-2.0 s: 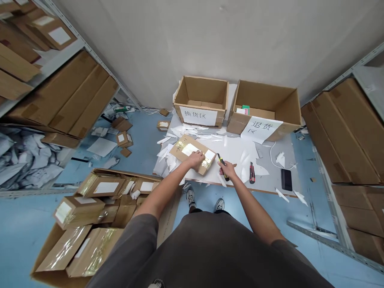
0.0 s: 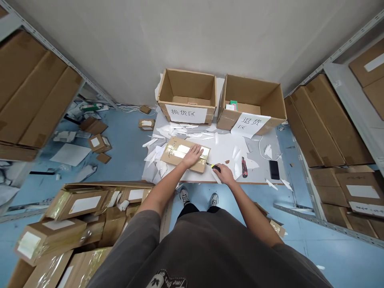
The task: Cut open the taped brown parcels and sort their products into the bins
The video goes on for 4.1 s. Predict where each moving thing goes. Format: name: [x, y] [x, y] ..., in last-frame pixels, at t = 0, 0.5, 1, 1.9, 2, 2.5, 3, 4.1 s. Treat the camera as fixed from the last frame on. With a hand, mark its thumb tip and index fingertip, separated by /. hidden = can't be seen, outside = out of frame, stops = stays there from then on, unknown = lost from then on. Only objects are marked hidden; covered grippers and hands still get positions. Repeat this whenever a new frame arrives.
yellow and black utility knife: [216, 168] [214, 164] [214, 163] [214, 160] [215, 159] [227, 166] [224, 160] [224, 165]
left hand: [199, 159]/[203, 151] [199, 159]/[202, 154] [200, 159]/[202, 154] [200, 157]/[202, 154] [199, 157]/[202, 154] [200, 157]/[202, 154] [199, 157]/[200, 153] [168, 159]/[169, 160]
right hand: [214, 169]/[214, 167] [212, 166]/[213, 163] [212, 165]/[213, 162] [213, 161]/[213, 158] [213, 161]/[213, 157] [227, 160]/[226, 163] [220, 161]/[220, 157] unknown

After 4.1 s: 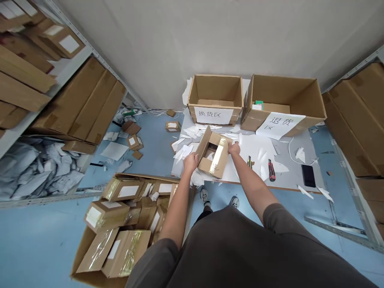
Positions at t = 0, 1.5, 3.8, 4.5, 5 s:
green and pink product box: hidden hidden [214, 160] [208, 158] [227, 154]
left hand: [196, 155]/[196, 156] [210, 177]/[210, 174] [221, 181]/[225, 175] [213, 174]/[211, 167] [228, 162]/[221, 148]

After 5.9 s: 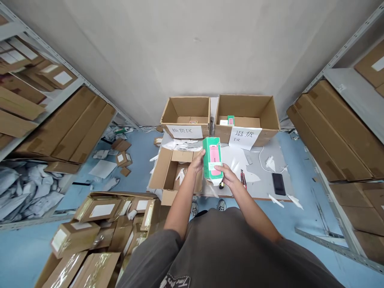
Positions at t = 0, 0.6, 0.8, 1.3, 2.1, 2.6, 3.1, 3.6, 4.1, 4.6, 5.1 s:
green and pink product box: [212, 158] [215, 153] [213, 152] [213, 152] [216, 152] [214, 153] [214, 155] [214, 161] [214, 159] [215, 164] [210, 171]
left hand: [205, 151]/[211, 148] [217, 164]/[208, 152] [217, 163]/[208, 153] [215, 162]/[209, 150] [220, 163]/[211, 149] [218, 163]/[211, 151] [219, 160]/[209, 148] [216, 167]/[214, 154] [218, 162]/[209, 155] [217, 169]/[210, 160] [193, 178]/[190, 168]
right hand: [214, 167]/[212, 163] [213, 164]/[219, 159] [212, 166]/[220, 158] [212, 167]/[217, 160] [215, 167]/[221, 160] [216, 169]/[218, 162] [213, 170]/[224, 160] [214, 174]/[217, 164] [212, 172]/[218, 165] [213, 172]/[216, 167] [209, 174]/[211, 166]

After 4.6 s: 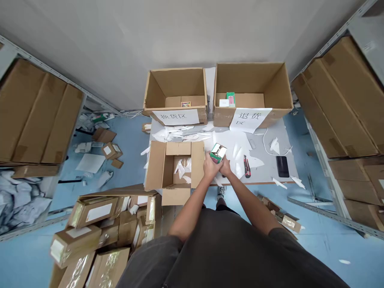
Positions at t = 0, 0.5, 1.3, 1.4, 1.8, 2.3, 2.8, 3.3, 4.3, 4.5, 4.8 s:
taped brown cardboard parcel: [177, 169] [170, 170] [167, 167] stops
green and pink product box: [217, 154] [211, 161] [213, 159] stops
light blue bottle: hidden hidden [212, 158] [212, 158] [214, 157] [214, 157] [214, 157] [215, 157] [214, 157] [214, 155] [217, 148]
left hand: [221, 161]/[212, 151] [195, 173]/[190, 162] [203, 159]/[204, 150] [205, 162]/[207, 152] [215, 163]/[213, 151] [214, 165]/[213, 153] [215, 164]/[212, 153] [215, 164]/[213, 153] [213, 161]/[213, 152] [214, 162]/[213, 151] [217, 164]/[210, 147]
right hand: [215, 163]/[218, 156] [211, 164]/[212, 155] [212, 164]/[213, 156] [212, 164]/[214, 156] [219, 160]/[219, 150] [220, 158]/[218, 152] [220, 157]/[217, 151] [213, 145]/[217, 150] [213, 160]/[216, 156] [215, 156]/[220, 151] [221, 145]/[231, 142]

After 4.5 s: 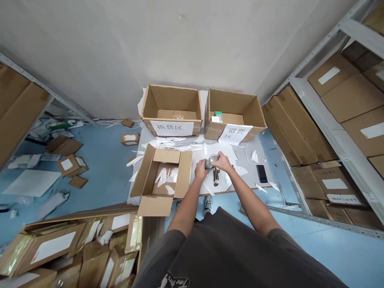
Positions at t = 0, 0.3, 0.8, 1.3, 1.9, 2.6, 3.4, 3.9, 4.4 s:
green and pink product box: [208, 167] [212, 166] hidden hidden hidden [215, 154] stops
light blue bottle: [211, 162] [217, 154] [218, 150] [217, 151] [219, 150] [223, 150] [222, 150] [217, 151] [213, 156]
left hand: [208, 170]/[207, 160] [212, 171]/[205, 156] [221, 164]/[211, 153] [220, 167]/[207, 154] [224, 170]/[209, 153] [224, 172]/[208, 154] [224, 172]/[211, 152] [219, 169]/[204, 150] [216, 173]/[206, 154]
right hand: [212, 163]/[216, 159] [221, 151]/[228, 149] [225, 157]/[224, 143] [217, 159]/[220, 143] [222, 163]/[221, 146] [223, 161]/[222, 148] [219, 163]/[221, 143] [213, 158]/[219, 141] [210, 156]/[216, 142]

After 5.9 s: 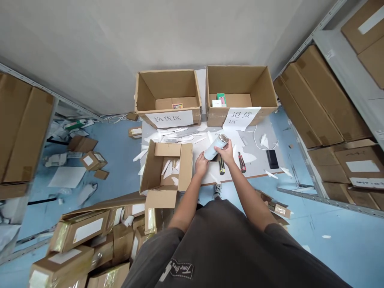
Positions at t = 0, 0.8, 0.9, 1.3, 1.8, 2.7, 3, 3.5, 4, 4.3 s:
green and pink product box: [213, 158] [214, 165] [215, 164] [216, 163] [214, 161] [213, 161] [213, 157] [228, 101] [252, 85] [241, 100]
light blue bottle: [215, 148] [211, 157] [212, 157] [211, 158] [210, 157] hidden hidden hidden hidden hidden
left hand: [209, 163]/[212, 156] [213, 161]/[210, 150] [213, 161]/[211, 150] [213, 162]/[211, 152] [207, 157]/[203, 152] [211, 165]/[211, 155] [211, 162]/[211, 149] [224, 111]/[226, 90] [247, 94]/[250, 80] [242, 103]/[244, 82]
right hand: [215, 146]/[222, 138] [211, 162]/[211, 153] [211, 162]/[211, 153] [211, 165]/[212, 150] [213, 164]/[214, 154] [212, 165]/[211, 155] [211, 160]/[211, 149] [222, 111]/[226, 91] [246, 95]/[249, 81] [243, 105]/[247, 85]

